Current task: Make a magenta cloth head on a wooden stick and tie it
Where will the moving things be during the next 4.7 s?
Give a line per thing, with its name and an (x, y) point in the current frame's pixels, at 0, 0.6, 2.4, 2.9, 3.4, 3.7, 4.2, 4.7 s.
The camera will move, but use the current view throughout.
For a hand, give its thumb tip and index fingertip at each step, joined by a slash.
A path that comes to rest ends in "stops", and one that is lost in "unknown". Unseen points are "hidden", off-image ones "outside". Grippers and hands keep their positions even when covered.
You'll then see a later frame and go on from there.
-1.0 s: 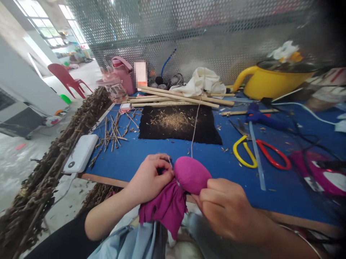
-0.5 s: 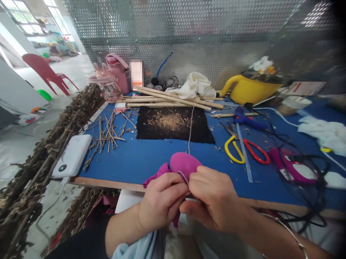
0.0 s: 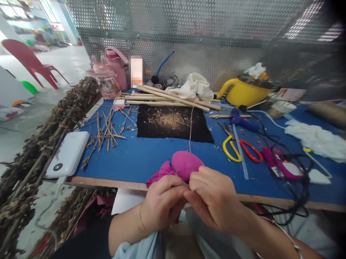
magenta cloth head on wooden stick: (178, 173) (189, 185) (197, 231) (165, 183) (164, 191) (192, 218) (169, 205) (173, 160)
thin twine string: (190, 137) (198, 142) (192, 139) (191, 149) (200, 163) (176, 140) (174, 144) (177, 123)
left hand: (186, 196)/(193, 196) (188, 189)/(183, 187) (181, 206)/(176, 223) (160, 169)/(158, 177) (162, 175)/(158, 183) (180, 195)/(178, 209) (159, 184)/(158, 192) (160, 152)/(163, 160)
right hand: (187, 190)/(196, 201) (200, 210)/(204, 231) (175, 175)/(197, 181) (282, 238)/(246, 241) unknown

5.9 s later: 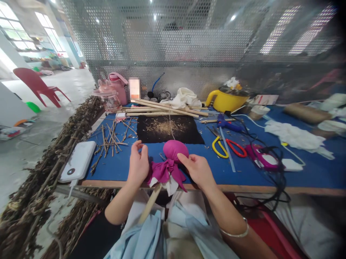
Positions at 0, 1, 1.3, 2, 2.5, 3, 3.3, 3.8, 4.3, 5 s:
magenta cloth head on wooden stick: (170, 163) (171, 161) (171, 161) (179, 164) (181, 164) (178, 162) (177, 162) (174, 161) (176, 160) (174, 166)
thin twine string: (172, 131) (173, 130) (172, 130) (174, 130) (175, 130) (171, 124) (169, 124) (179, 132) stops
left hand: (146, 148)/(143, 142) (152, 151)/(155, 132) (159, 150)/(157, 156) (178, 163)/(183, 144) (180, 165)/(184, 147) (178, 166)/(171, 143) (177, 171)/(176, 154) (172, 170)/(173, 153) (178, 170)/(175, 153) (163, 149)/(163, 153)
right hand: (178, 154)/(190, 167) (179, 154)/(191, 167) (178, 154)/(191, 167) (190, 151)/(197, 161) (191, 158)/(194, 170) (165, 144)/(168, 148) (164, 146)/(171, 149) (188, 165)/(195, 172) (179, 156)/(187, 164) (182, 159)/(197, 165)

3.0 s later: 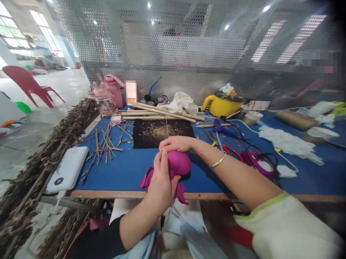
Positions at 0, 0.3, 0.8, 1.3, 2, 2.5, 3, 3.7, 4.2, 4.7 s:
magenta cloth head on wooden stick: (174, 170) (173, 170) (170, 169) (172, 168) (170, 174) (172, 173) (174, 173) (178, 174) (166, 169) (164, 170)
thin twine string: (168, 129) (166, 130) (176, 137) (174, 134) (176, 136) (176, 136) (176, 137) (179, 138) (176, 140) (176, 144)
left hand: (175, 174)/(168, 150) (173, 179)/(173, 161) (168, 178)/(169, 160) (174, 179)/(171, 160) (159, 156)/(159, 160) (148, 136)/(147, 131) (162, 168)/(169, 165) (170, 158)/(173, 168) (164, 175)/(158, 179) (165, 175)/(163, 180)
right hand: (161, 151)/(165, 155) (160, 153)/(167, 155) (185, 173)/(192, 180) (175, 164)/(184, 172) (179, 167)/(194, 174) (183, 171)/(193, 181) (182, 171)/(192, 180) (187, 172)/(197, 182) (176, 176)/(189, 189) (176, 178)/(196, 185)

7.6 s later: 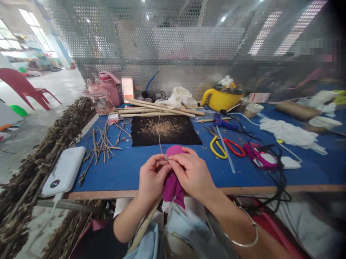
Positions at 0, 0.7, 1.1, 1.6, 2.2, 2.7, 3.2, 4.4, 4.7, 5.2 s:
magenta cloth head on wooden stick: (172, 174) (173, 172) (171, 172) (167, 166) (165, 166) (161, 164) (169, 161) (166, 160) (161, 161) (162, 164)
thin twine string: (159, 138) (160, 140) (158, 137) (159, 137) (159, 134) (159, 130) (160, 130) (158, 133) (155, 134) (154, 118)
left hand: (172, 163)/(166, 158) (176, 167)/(175, 174) (178, 163)/(171, 170) (150, 148)/(151, 152) (153, 149)/(149, 153) (150, 148)/(146, 153) (162, 147)/(149, 158) (155, 144)/(148, 163) (148, 138)/(142, 154) (167, 145)/(162, 149)
right hand: (172, 159)/(168, 163) (180, 162)/(182, 165) (174, 167)/(168, 167) (183, 178)/(180, 181) (174, 166)/(177, 177) (169, 173)/(169, 181) (176, 165)/(176, 173) (161, 160)/(156, 161) (163, 153)/(160, 157) (164, 155)/(159, 161)

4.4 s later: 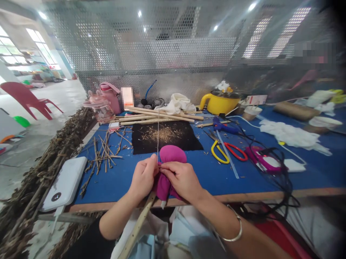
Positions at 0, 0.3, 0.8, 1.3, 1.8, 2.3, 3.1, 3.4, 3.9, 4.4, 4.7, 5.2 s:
thin twine string: (158, 141) (155, 142) (154, 127) (159, 129) (159, 134) (159, 132) (159, 137) (158, 138) (158, 136) (159, 137) (160, 138) (161, 140)
left hand: (156, 153)/(150, 172) (149, 147)/(143, 163) (168, 154)/(163, 158) (166, 142)/(167, 142) (170, 160)/(172, 164) (161, 160)/(164, 137) (166, 164)/(166, 151) (165, 164)/(166, 153) (169, 160)/(171, 160) (166, 160)/(170, 161) (162, 154)/(162, 157) (158, 157)/(158, 164)
right hand: (163, 169)/(158, 170) (164, 161)/(161, 166) (165, 163)/(161, 169) (170, 158)/(171, 170) (171, 157)/(170, 170) (170, 164)/(168, 164) (170, 163)/(169, 163) (171, 161)/(168, 162) (168, 160)/(171, 164) (167, 162)/(170, 165) (173, 159)/(173, 164) (186, 160)/(187, 165)

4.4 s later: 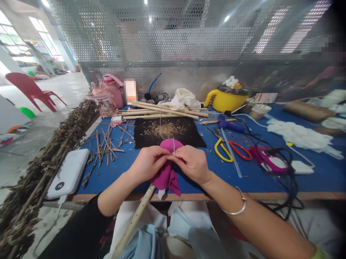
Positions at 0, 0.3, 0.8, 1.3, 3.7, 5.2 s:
magenta cloth head on wooden stick: (167, 165) (167, 164) (169, 164) (169, 166) (158, 81) (149, 153)
thin twine string: (161, 132) (162, 134) (163, 135) (173, 136) hidden (173, 131)
left hand: (168, 155)/(171, 157) (164, 150)/(164, 153) (160, 152)/(159, 159) (160, 163)/(162, 167) (92, 55)/(124, 75) (142, 147)/(142, 149)
right hand: (169, 157)/(172, 161) (176, 155)/(175, 160) (188, 156)/(189, 162) (180, 159)/(182, 169) (173, 181)/(171, 177) (198, 194)/(195, 186)

